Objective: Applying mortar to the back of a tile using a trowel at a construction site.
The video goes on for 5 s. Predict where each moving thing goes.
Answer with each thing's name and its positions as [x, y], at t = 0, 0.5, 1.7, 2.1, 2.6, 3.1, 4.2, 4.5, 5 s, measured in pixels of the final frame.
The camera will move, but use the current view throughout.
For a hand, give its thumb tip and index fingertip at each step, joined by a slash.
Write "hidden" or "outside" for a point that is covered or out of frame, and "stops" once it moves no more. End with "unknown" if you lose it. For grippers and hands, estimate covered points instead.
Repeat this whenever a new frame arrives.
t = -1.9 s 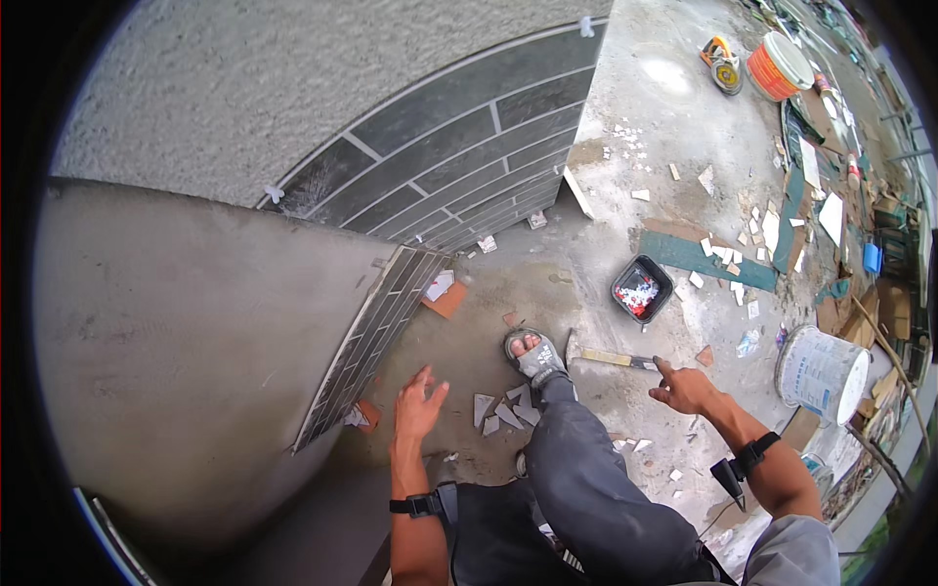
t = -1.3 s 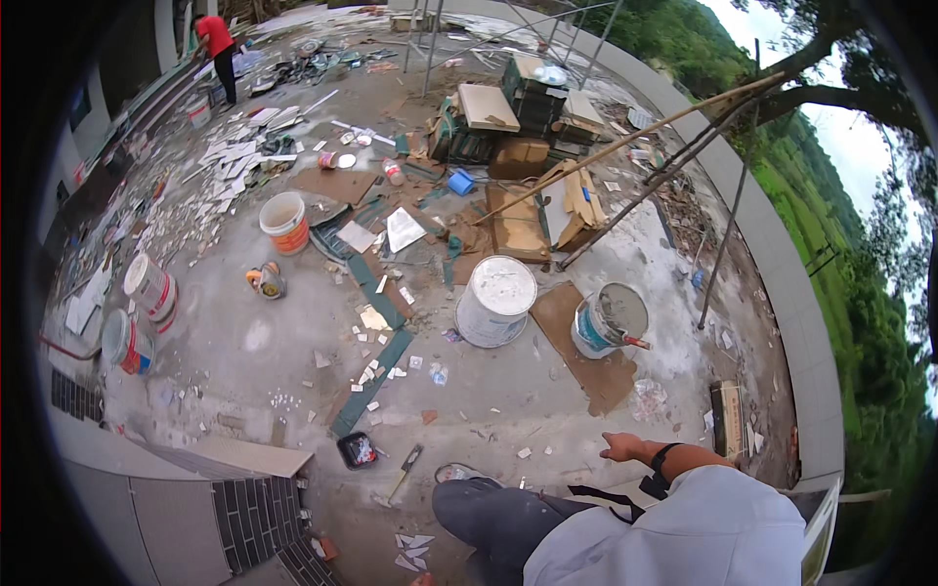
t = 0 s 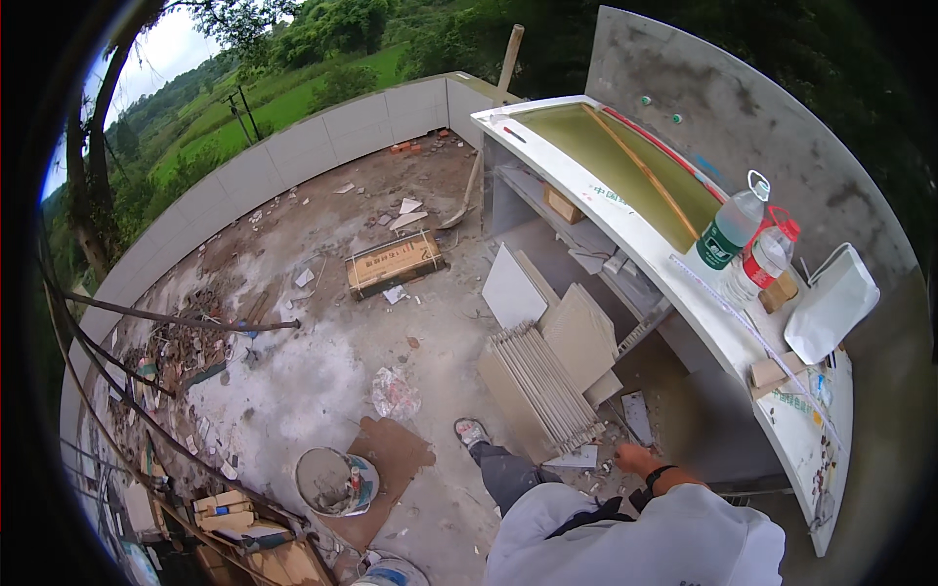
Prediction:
crumpled grey rag: hidden hidden hidden [827, 516] [827, 516] [827, 516] [812, 519] [809, 514] [856, 503]
left hand: outside [339, 527]/[339, 529] [419, 147]/[416, 153] [451, 180]/[451, 181] [475, 224]/[475, 226] [510, 294]/[517, 300] [808, 523]/[821, 523] [825, 506]/[830, 508] [881, 505]/[876, 518]
right hand: [614, 464]/[619, 459] [486, 305]/[494, 308] [585, 160]/[591, 163] [532, 307]/[533, 316] [296, 346]/[298, 346] [299, 387]/[294, 384] [355, 558]/[353, 559] outside outside

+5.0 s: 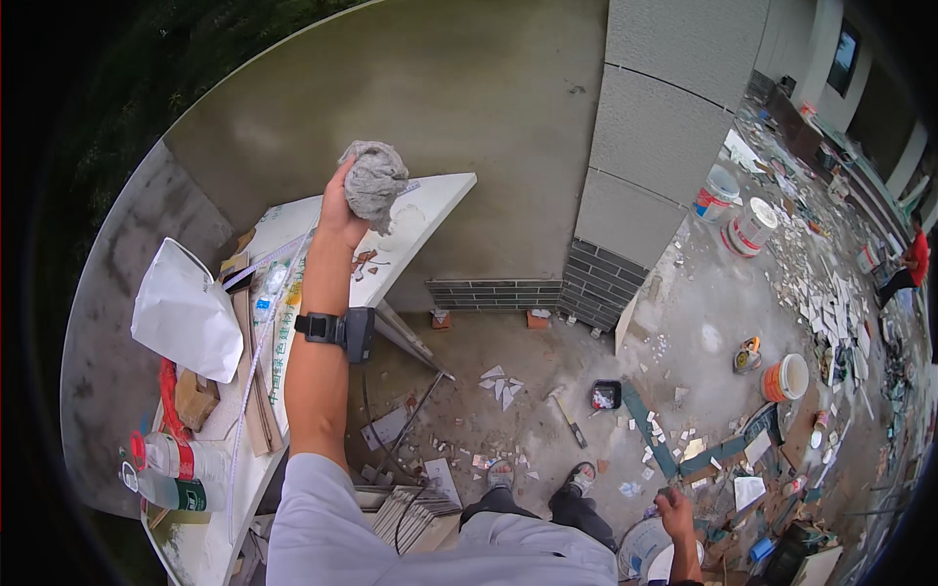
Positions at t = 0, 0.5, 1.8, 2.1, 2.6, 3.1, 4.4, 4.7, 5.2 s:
crumpled grey rag: [375, 182] [578, 428] [576, 353] [563, 325] [555, 302] [553, 324] [529, 311] stops
left hand: [351, 156]/[374, 149] [603, 411]/[591, 393] [477, 300]/[476, 310] [470, 292]/[479, 305] [467, 287]/[482, 295] [466, 284]/[474, 299] unknown
right hand: [660, 499]/[661, 497] [594, 411]/[577, 410] [580, 331]/[576, 330] [565, 310]/[563, 311] [554, 289]/[560, 291] [553, 312]/[557, 314] [537, 298]/[553, 304] stops

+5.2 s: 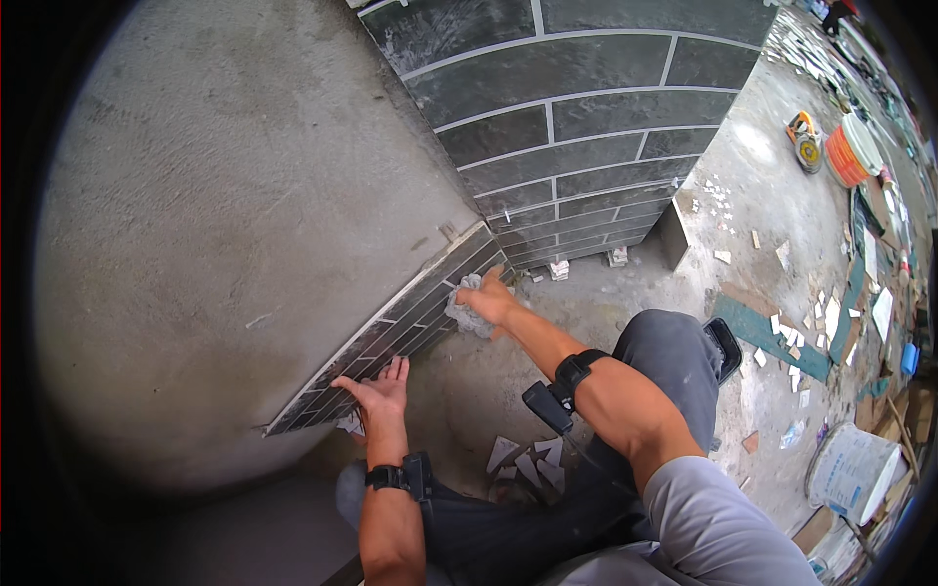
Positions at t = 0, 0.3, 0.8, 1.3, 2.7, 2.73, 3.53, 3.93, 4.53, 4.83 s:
crumpled grey rag: [467, 305] [465, 308] [442, 352] [465, 382] [732, 450] stops
left hand: [328, 381]/[369, 375] [322, 386]/[368, 378] [435, 338]/[461, 331] [463, 362]/[463, 358] outside outside outside outside outside outside
right hand: [458, 296]/[501, 272] [458, 299]/[502, 268] [451, 341]/[457, 338] [480, 375]/[488, 364] outside outside outside unknown

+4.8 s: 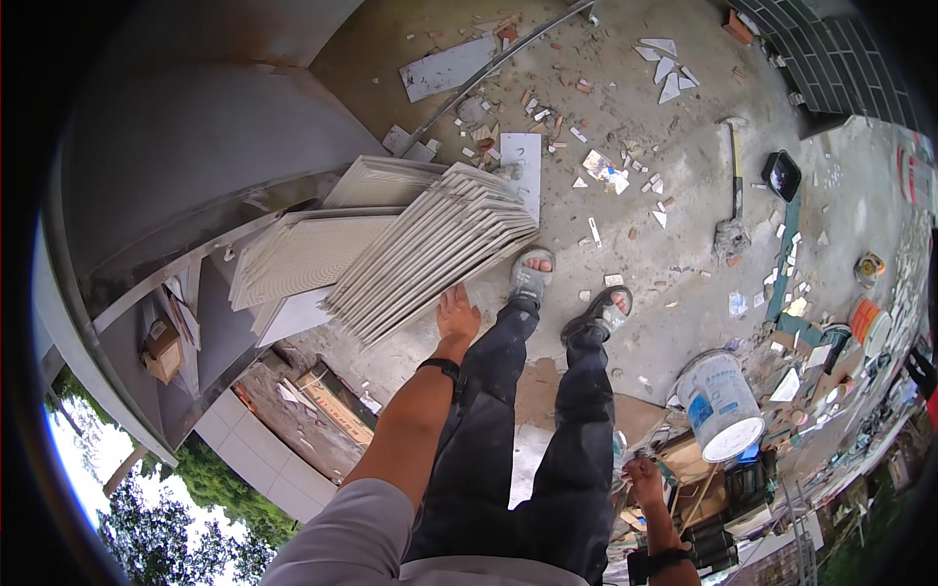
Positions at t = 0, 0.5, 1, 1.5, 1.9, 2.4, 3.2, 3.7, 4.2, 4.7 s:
large tile with ribbed beige back: [451, 290] [454, 297] [465, 295] [543, 320] [696, 382] [688, 408] [800, 375] [742, 409] [721, 410] [718, 414]
left hand: [476, 309]/[460, 282] [479, 306]/[466, 284] [465, 314]/[466, 310] [479, 366]/[484, 349] [612, 440]/[643, 406] [640, 473]/[659, 444] [783, 465]/[817, 415] [764, 434]/[772, 406] [728, 403]/[721, 398] [672, 386]/[671, 373]
right hand: [631, 462]/[629, 468] [628, 452]/[624, 458] [624, 468]/[620, 472] [628, 474]/[641, 460] [686, 541]/[753, 494] [730, 473]/[760, 459] [640, 423]/[623, 414] [682, 477]/[677, 465] [687, 474]/[680, 468] [575, 482]/[560, 481]

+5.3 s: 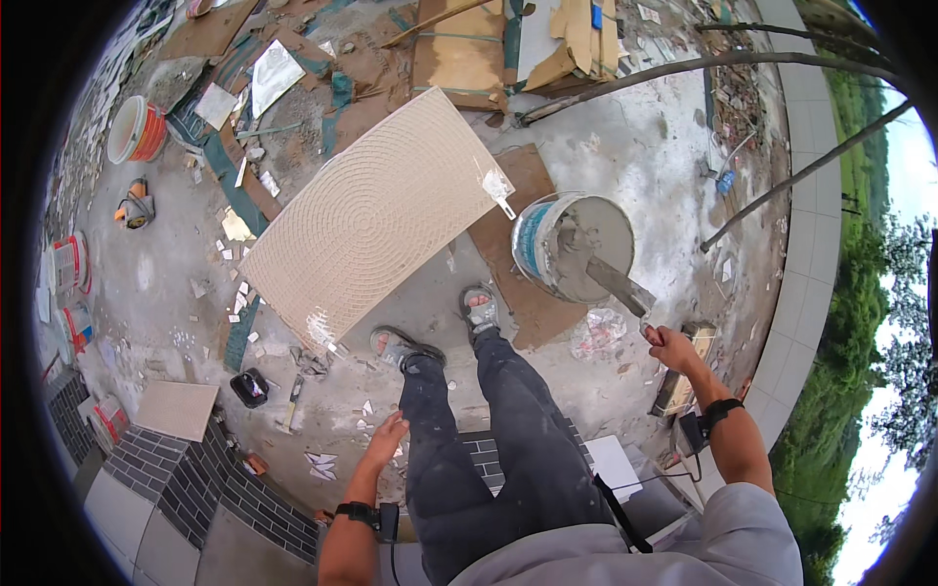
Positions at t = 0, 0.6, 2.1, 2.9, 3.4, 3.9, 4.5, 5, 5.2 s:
trowel with red handle: [632, 300] [601, 268] [481, 248] [580, 258] [591, 276] [583, 299] [441, 242] [612, 272] [579, 260]
left hand: [407, 422]/[407, 419] [393, 444]/[396, 458] [384, 450]/[389, 451] [398, 413]/[397, 414] [414, 380]/[410, 381] [351, 438]/[355, 439] [355, 440]/[360, 439] [360, 429]/[364, 431] [390, 410]/[392, 411]
right hand: [653, 347]/[658, 340] [603, 292]/[608, 293] [525, 323]/[529, 305] [581, 283]/[584, 283] [576, 315]/[579, 315] [569, 368]/[578, 363] [495, 317]/[503, 305] [636, 304]/[646, 300] [580, 289]/[588, 291]

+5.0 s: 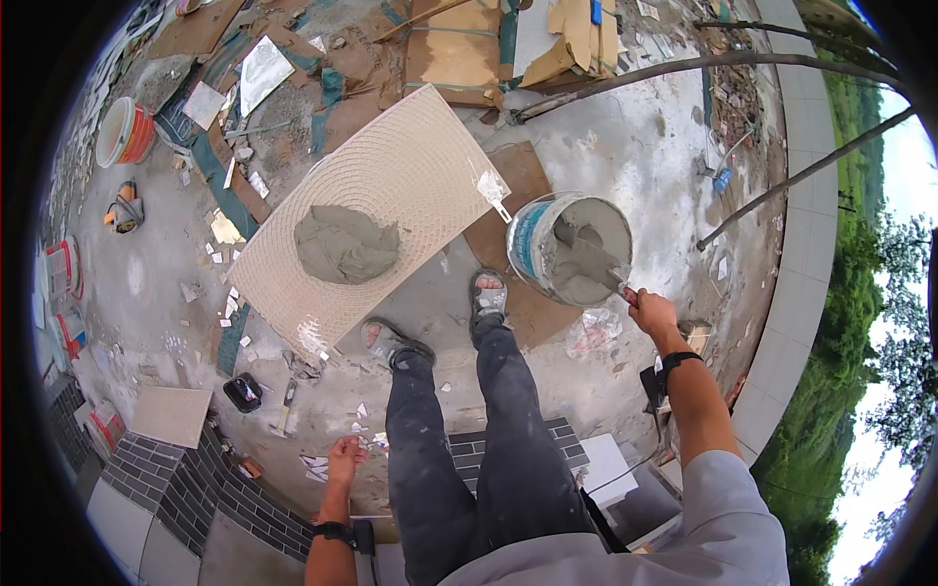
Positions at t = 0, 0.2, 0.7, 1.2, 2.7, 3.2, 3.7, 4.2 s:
trowel with red handle: [607, 275] [570, 264] [577, 268] [502, 272] [353, 307] [433, 244] [412, 286] [346, 320]
left hand: [353, 439]/[357, 440] [383, 420]/[385, 421] [431, 397]/[429, 397] [363, 412]/[366, 411] [304, 352]/[331, 344] [299, 353]/[327, 349] [291, 360]/[321, 357] [295, 353]/[327, 346]
right hand: [630, 307]/[640, 302] [573, 292]/[581, 293] [564, 311]/[565, 314] [513, 357]/[523, 348] [363, 311]/[370, 327] [448, 274]/[457, 283] [445, 320]/[460, 307] [375, 333]/[388, 327]

